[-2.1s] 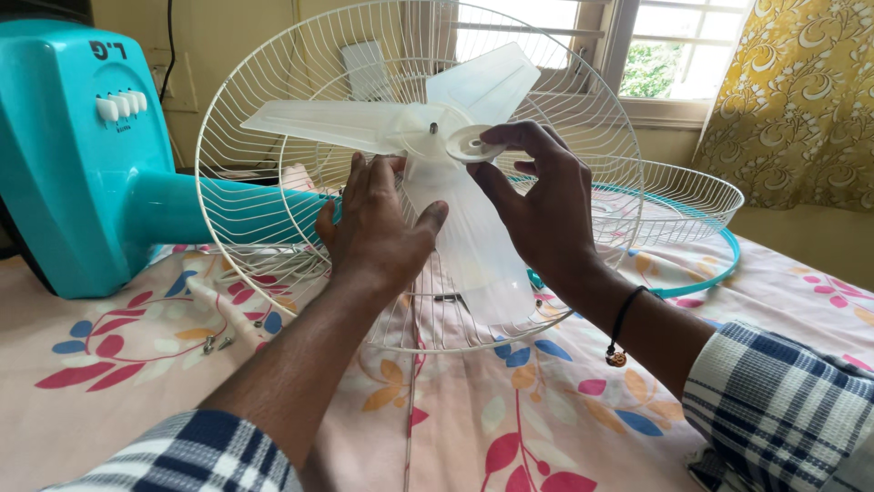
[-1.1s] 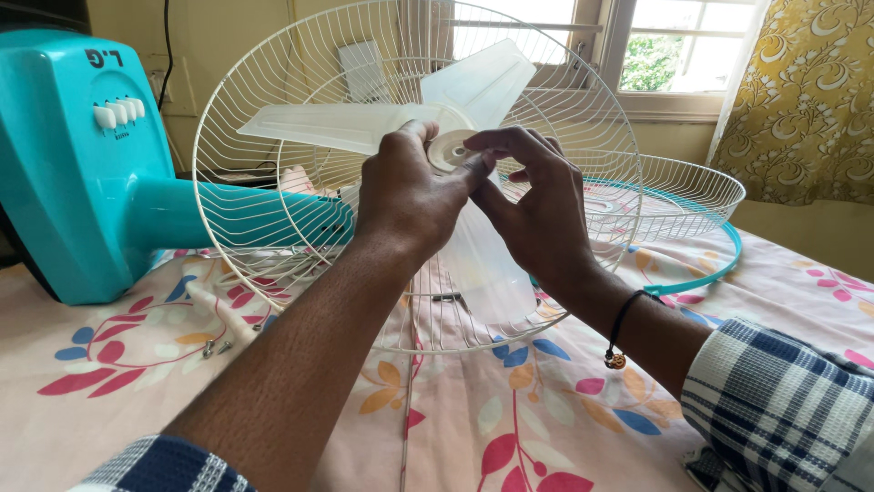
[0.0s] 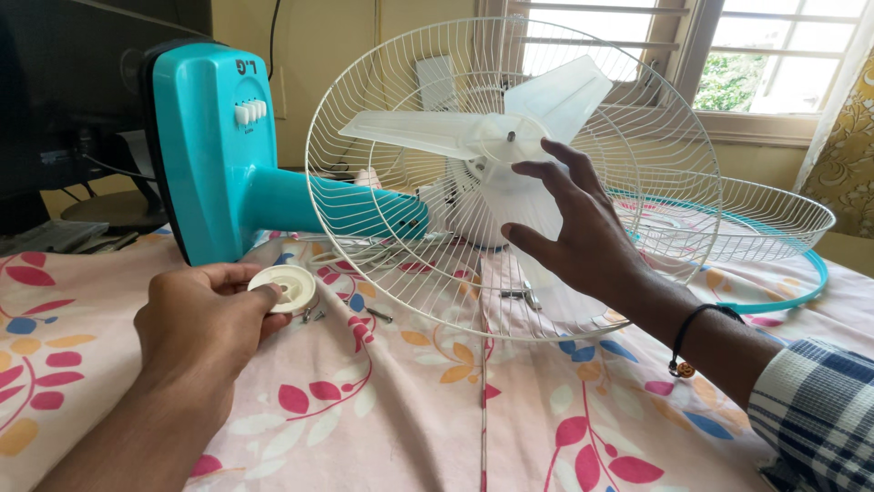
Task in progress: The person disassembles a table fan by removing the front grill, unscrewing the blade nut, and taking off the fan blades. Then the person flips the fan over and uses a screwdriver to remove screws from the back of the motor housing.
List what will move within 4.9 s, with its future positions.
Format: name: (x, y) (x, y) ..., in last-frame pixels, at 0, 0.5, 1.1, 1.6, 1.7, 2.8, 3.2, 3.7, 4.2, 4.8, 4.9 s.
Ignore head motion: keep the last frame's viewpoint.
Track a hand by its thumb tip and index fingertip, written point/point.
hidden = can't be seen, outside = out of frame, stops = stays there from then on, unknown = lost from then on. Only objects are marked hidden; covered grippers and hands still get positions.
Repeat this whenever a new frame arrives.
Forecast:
round white blade nut: (283, 288) (289, 286) (296, 286) (306, 288) stops
translucent three-blade fan rotor: (509, 141) (509, 141) (509, 141) (511, 141) (510, 140) (515, 125) (520, 113) (494, 129) (424, 165) (423, 171) (424, 174)
left hand: (272, 293)/(263, 281) (273, 291)/(256, 277) (345, 217)/(348, 210) (480, 172)/(476, 179) (479, 169)/(479, 177) (497, 133)/(487, 145) (493, 126)/(492, 145) (472, 129)/(496, 141) (403, 165)/(392, 190) (400, 175)/(406, 200) (400, 180)/(409, 201)
right hand: (506, 235)/(517, 167) (508, 236)/(517, 167) (557, 185)/(580, 158) (551, 190)/(549, 199) (550, 192)/(548, 203) (561, 174)/(554, 186) (566, 168)/(554, 179) (559, 189)/(555, 187) (558, 196)/(558, 185) (690, 158)/(722, 130) (706, 177)/(762, 158)

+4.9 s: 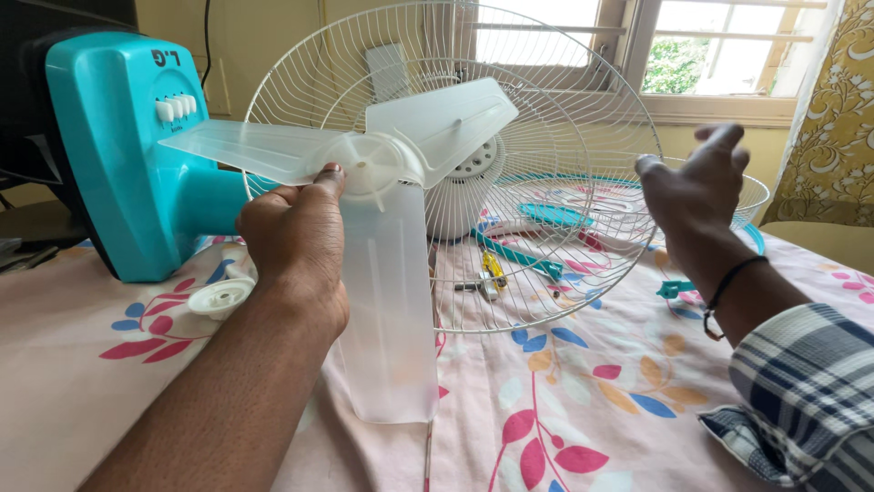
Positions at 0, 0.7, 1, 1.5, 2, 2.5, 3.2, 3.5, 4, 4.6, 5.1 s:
translucent three-blade fan rotor: (365, 165) (353, 149) (347, 145) (356, 144) (365, 163) (385, 173) (395, 182) (420, 153) (435, 133) (490, 122) (662, 95)
teal table fan body with rear grill: (328, 210) (328, 210) (314, 199) (334, 198) (338, 199) (347, 204) stops
left hand: (335, 173)/(348, 194) (325, 150)/(329, 185) (318, 151)/(315, 171) (332, 143)/(328, 172) (339, 167)/(336, 189) (331, 155)/(326, 191) (355, 139)/(350, 183) (287, 128)/(280, 147) (331, 239)/(326, 243) (377, 212)/(273, 233) (587, 253)/(547, 208)
right hand: (648, 157)/(698, 136) (581, 190)/(566, 194) (567, 181)/(581, 164) (577, 167)/(568, 171) (577, 173)/(607, 180) (522, 194)/(558, 133) (472, 263)/(493, 158) (480, 244)/(523, 164) (484, 233)/(540, 167) (536, 229)/(603, 159) (645, 204)/(733, 187)

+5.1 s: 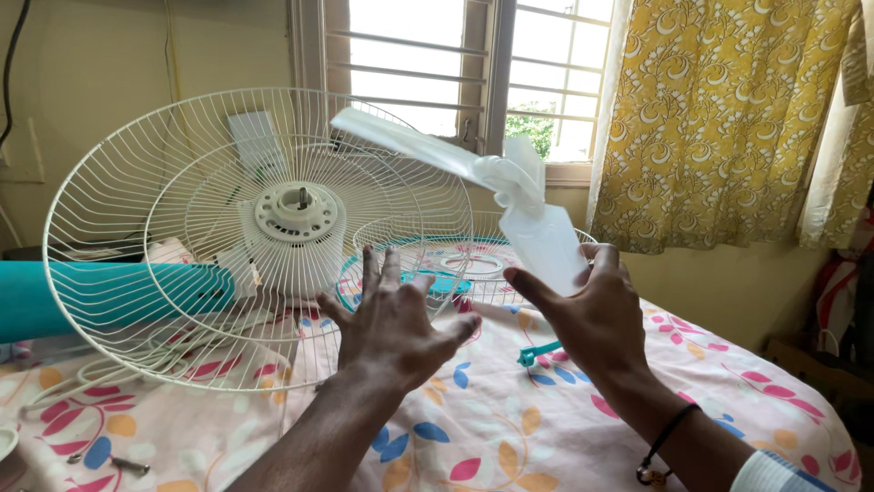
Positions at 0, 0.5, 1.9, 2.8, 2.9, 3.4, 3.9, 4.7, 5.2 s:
translucent three-blade fan rotor: (513, 178) (546, 229) (443, 293) stops
teal table fan body with rear grill: (191, 290) (191, 290) (191, 290) (210, 286) (208, 291) (208, 292) (202, 300) (205, 296) (209, 298)
white wire front grill with teal badge: (475, 256) (475, 256) (475, 256) (475, 256) (475, 256) (475, 256) (485, 269) (495, 266) (482, 267)
left hand: (463, 328)/(425, 282) (440, 319)/(432, 314) (347, 300)/(337, 291) (173, 342)/(115, 324) (171, 338)/(168, 323) (171, 341)/(136, 324) (123, 317)/(159, 323) (125, 317)/(158, 324) (190, 317)/(191, 320)
right hand: (508, 279)/(581, 258) (525, 255)/(540, 251) (406, 291)/(411, 265) (354, 299)/(348, 293) (367, 285)/(361, 277) (456, 277)/(477, 263) (548, 267)/(577, 276) (578, 267)/(587, 285) (451, 323)/(465, 351)

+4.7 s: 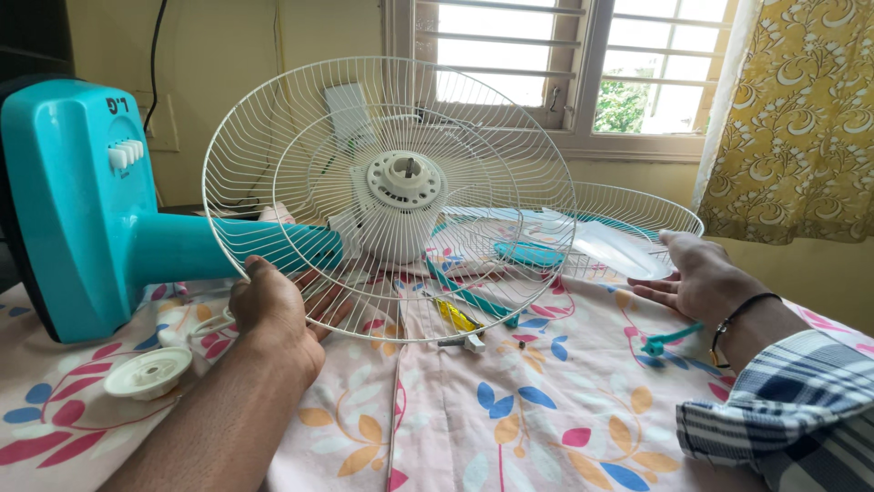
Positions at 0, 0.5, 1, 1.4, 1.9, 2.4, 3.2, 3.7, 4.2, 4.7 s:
teal table fan body with rear grill: (306, 247) (309, 249) (308, 236) (301, 234) (313, 239) (326, 230) (344, 223) (326, 245) (305, 248) (289, 243)
left hand: (249, 259)/(270, 269) (299, 263)/(296, 267) (220, 270)/(215, 265) (265, 265)/(250, 260) (292, 273)/(278, 215) (287, 259)/(273, 244) (343, 257)/(335, 222) (417, 272)/(381, 269) (236, 269)/(242, 280) (202, 310)/(205, 301)
right hand: (668, 236)/(677, 256) (534, 283)/(545, 313) (534, 239)/(531, 261) (497, 205)/(489, 240) (490, 241)/(480, 249) (501, 216)/(483, 218) (537, 165)/(536, 188) (534, 189)/(526, 239) (324, 245)/(342, 240) (188, 280)/(246, 242)

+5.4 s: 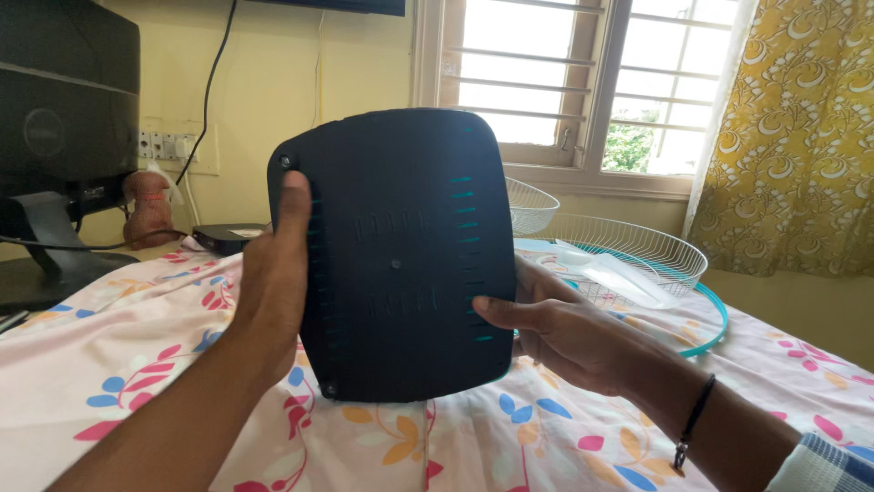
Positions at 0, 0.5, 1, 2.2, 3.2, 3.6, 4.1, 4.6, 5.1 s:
teal table fan body with rear grill: (399, 257) (422, 257) (431, 249) (433, 250) (393, 250) (412, 254) (428, 255) (430, 256) (440, 256)
yellow-handled screwdriver: (488, 327) (488, 327) (488, 327) (488, 327) (488, 327) (505, 311) (526, 290) (548, 269) (559, 277)
left hand: (297, 184)/(337, 231) (373, 194)/(373, 219) (411, 201)/(379, 202) (408, 218)/(373, 217) (361, 218)/(334, 219) (390, 221)/(350, 220) (412, 221)/(349, 218) (390, 194)/(352, 190) (403, 169)/(381, 158)
right hand: (477, 300)/(461, 260) (564, 170)/(553, 234) (485, 201)/(472, 213) (482, 191)/(476, 204) (519, 300)/(521, 307) (503, 331)/(524, 333) (509, 322)/(523, 319) (555, 257)/(541, 277) (532, 273)/(529, 270)

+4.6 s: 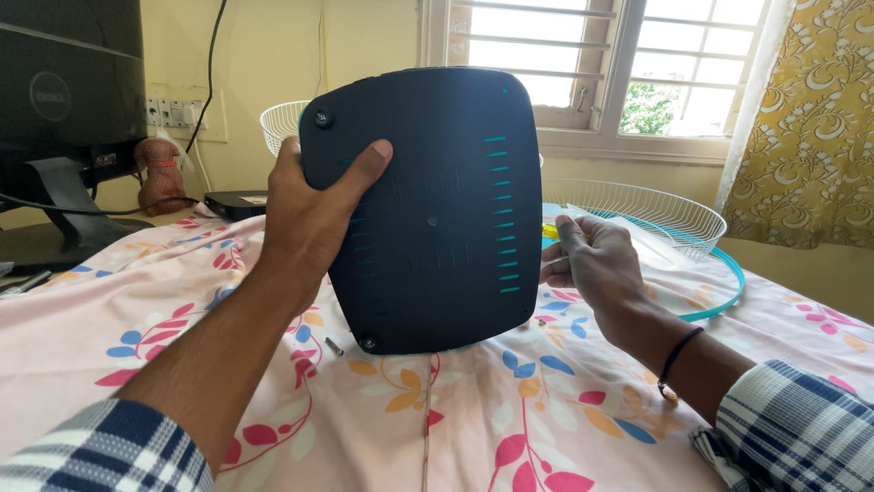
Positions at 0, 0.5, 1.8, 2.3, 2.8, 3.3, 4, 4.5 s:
teal table fan body with rear grill: (429, 216) (439, 216) (459, 223) stops
yellow-handled screwdriver: (552, 231) (563, 239) (494, 128) (473, 125) (466, 125) (457, 121) (454, 122) (450, 122)
left hand: (386, 147)/(348, 146) (398, 119)/(376, 111) (413, 122)/(374, 76) (423, 119)/(387, 99) (421, 126)/(388, 100) (427, 122)/(391, 103) stops
right hand: (560, 220)/(545, 241) (535, 236)/(532, 234) (519, 112)/(512, 122) (482, 117)/(485, 117) (473, 114)/(477, 115) (463, 107)/(469, 112) (461, 109)/(466, 110) (455, 110)/(462, 104)

